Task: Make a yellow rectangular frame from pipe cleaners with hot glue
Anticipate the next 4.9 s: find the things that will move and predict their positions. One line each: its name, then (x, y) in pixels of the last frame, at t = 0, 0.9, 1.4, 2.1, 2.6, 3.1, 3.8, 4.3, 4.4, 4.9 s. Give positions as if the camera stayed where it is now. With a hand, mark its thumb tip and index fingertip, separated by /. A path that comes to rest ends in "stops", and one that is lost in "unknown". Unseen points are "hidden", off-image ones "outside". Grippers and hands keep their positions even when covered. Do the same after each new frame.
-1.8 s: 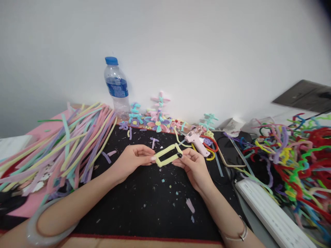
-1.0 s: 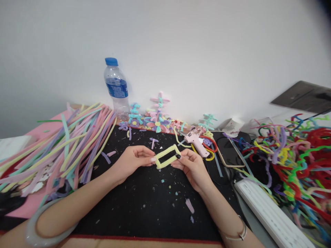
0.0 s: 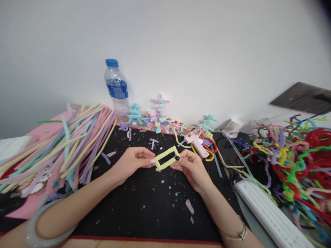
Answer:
left hand: (157, 161)/(155, 158) (158, 161)/(157, 157) (159, 164)/(159, 163) (158, 164)/(157, 163) (159, 163)/(157, 163) (160, 165)/(159, 162) (158, 164)/(157, 159) (158, 167)/(156, 161) stops
right hand: (177, 157)/(180, 158) (179, 154)/(178, 154) (174, 160)/(176, 156) (175, 158)/(179, 161) (174, 158)/(179, 161) (175, 158)/(180, 161) (175, 160)/(180, 161) (178, 156)/(175, 154) (177, 156)/(174, 154) (177, 157)/(175, 151)

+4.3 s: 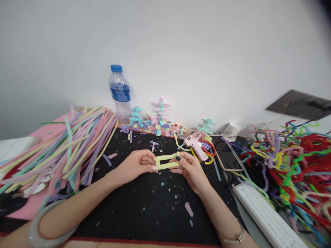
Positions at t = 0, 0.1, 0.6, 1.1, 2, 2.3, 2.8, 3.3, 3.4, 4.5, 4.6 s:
yellow pipe cleaner frame: (168, 161) (168, 162) (168, 162) (168, 163) (168, 163) (168, 164) (167, 163) (169, 162) (170, 162) (157, 165) (157, 164)
left hand: (158, 170)/(156, 163) (158, 170)/(156, 164) (157, 170)/(156, 164) (158, 171)/(156, 165) (159, 171)/(160, 162) (159, 172)/(160, 162) (157, 169)/(160, 159) (160, 173)/(162, 160) (159, 163)/(161, 158) (156, 161)/(152, 167) (155, 160)/(151, 165)
right hand: (178, 159)/(175, 157) (177, 159)/(174, 156) (177, 159)/(175, 154) (179, 158)/(175, 155) (178, 157)/(178, 158) (178, 157)/(177, 159) (177, 159)/(176, 160) (180, 155)/(178, 155) (180, 155)/(177, 155) (195, 149)/(199, 141) (197, 149)/(198, 141)

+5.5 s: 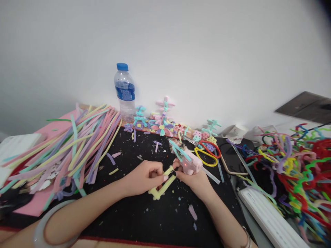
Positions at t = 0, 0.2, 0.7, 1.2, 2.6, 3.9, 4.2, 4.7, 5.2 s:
yellow pipe cleaner frame: (162, 183) (163, 181) (162, 175) (155, 154) (156, 156) (154, 157) stops
pink hot glue gun: (188, 160) (189, 160) (191, 160) (194, 159) (188, 164) (186, 163) (186, 163) (192, 160) (186, 152)
left hand: (168, 178)/(159, 182) (168, 175)/(162, 181) (169, 173)/(164, 176) (157, 157)/(156, 157) (159, 157)/(158, 158) (158, 155)/(158, 154) (158, 154)/(158, 153) (157, 153)/(157, 153) (159, 156)/(159, 156)
right hand: (175, 171)/(174, 165) (175, 170)/(175, 160) (177, 170)/(176, 160) (185, 163)/(180, 160) (181, 168)/(183, 175) (181, 170)/(187, 173) (181, 170)/(185, 171) (185, 163)/(187, 162) (189, 159)/(192, 146)

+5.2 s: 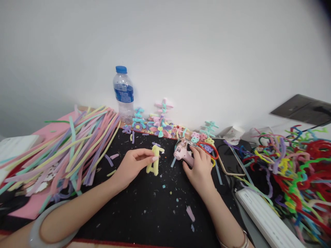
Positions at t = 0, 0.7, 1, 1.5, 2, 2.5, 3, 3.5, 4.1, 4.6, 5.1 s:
yellow pipe cleaner frame: (154, 160) (166, 163) (164, 168) (167, 170) (168, 172) (168, 172) (167, 167) (170, 163) (167, 164) (169, 166) (169, 167)
pink hot glue gun: (184, 154) (186, 154) (186, 154) (186, 154) (186, 154) (186, 154) (184, 154) (189, 150) (196, 157) (191, 162) (192, 162)
left hand: (157, 157)/(157, 157) (162, 165)/(159, 163) (159, 159)/(161, 160) (161, 165)/(164, 166) (162, 167)/(164, 171) (162, 167)/(164, 170) (160, 163)/(162, 164) (160, 162)/(159, 159) (157, 159)/(158, 157) stops
right hand: (187, 160)/(190, 147) (174, 168)/(170, 168) (172, 169)/(167, 168) (173, 167)/(171, 169) (173, 168)/(172, 172) (173, 168)/(170, 170) (189, 159)/(187, 150) (190, 159)/(191, 149) (189, 161)/(188, 161) (185, 167)/(186, 168) (185, 167)/(187, 172)

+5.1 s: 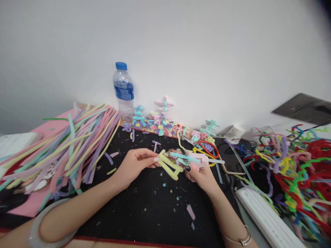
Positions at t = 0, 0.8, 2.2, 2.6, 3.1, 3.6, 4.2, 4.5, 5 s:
yellow pipe cleaner frame: (170, 165) (169, 165) (170, 174) (170, 174) (170, 176) (172, 157) stops
pink hot glue gun: (192, 161) (193, 160) (189, 152) stops
left hand: (159, 158)/(159, 158) (159, 159)/(159, 159) (163, 168)/(165, 168) (163, 169)/(165, 169) (163, 171)/(165, 172) (159, 161)/(160, 161) (162, 170)/(166, 170) (162, 167)/(162, 169) (160, 159)/(162, 156)
right hand: (185, 165)/(188, 171) (186, 164)/(186, 169) (175, 168)/(174, 172) (175, 167)/(174, 172) (174, 169)/(174, 175) (185, 158)/(178, 161) (175, 162)/(176, 167) (176, 160)/(176, 164) (177, 161)/(177, 164)

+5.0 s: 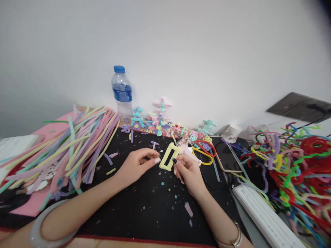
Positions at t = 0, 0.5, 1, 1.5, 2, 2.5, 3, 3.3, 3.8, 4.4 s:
yellow pipe cleaner frame: (170, 157) (167, 160) stops
left hand: (158, 158)/(160, 155) (160, 168)/(156, 176) (163, 174)/(153, 178) (164, 174)/(154, 175) (164, 172)/(158, 175) (165, 174)/(161, 176) (165, 173)/(161, 176) (165, 174)/(160, 176) (164, 175)/(159, 177) (165, 177)/(161, 175)
right hand: (174, 160)/(174, 163) (169, 164)/(171, 169) (169, 165)/(173, 172) stops

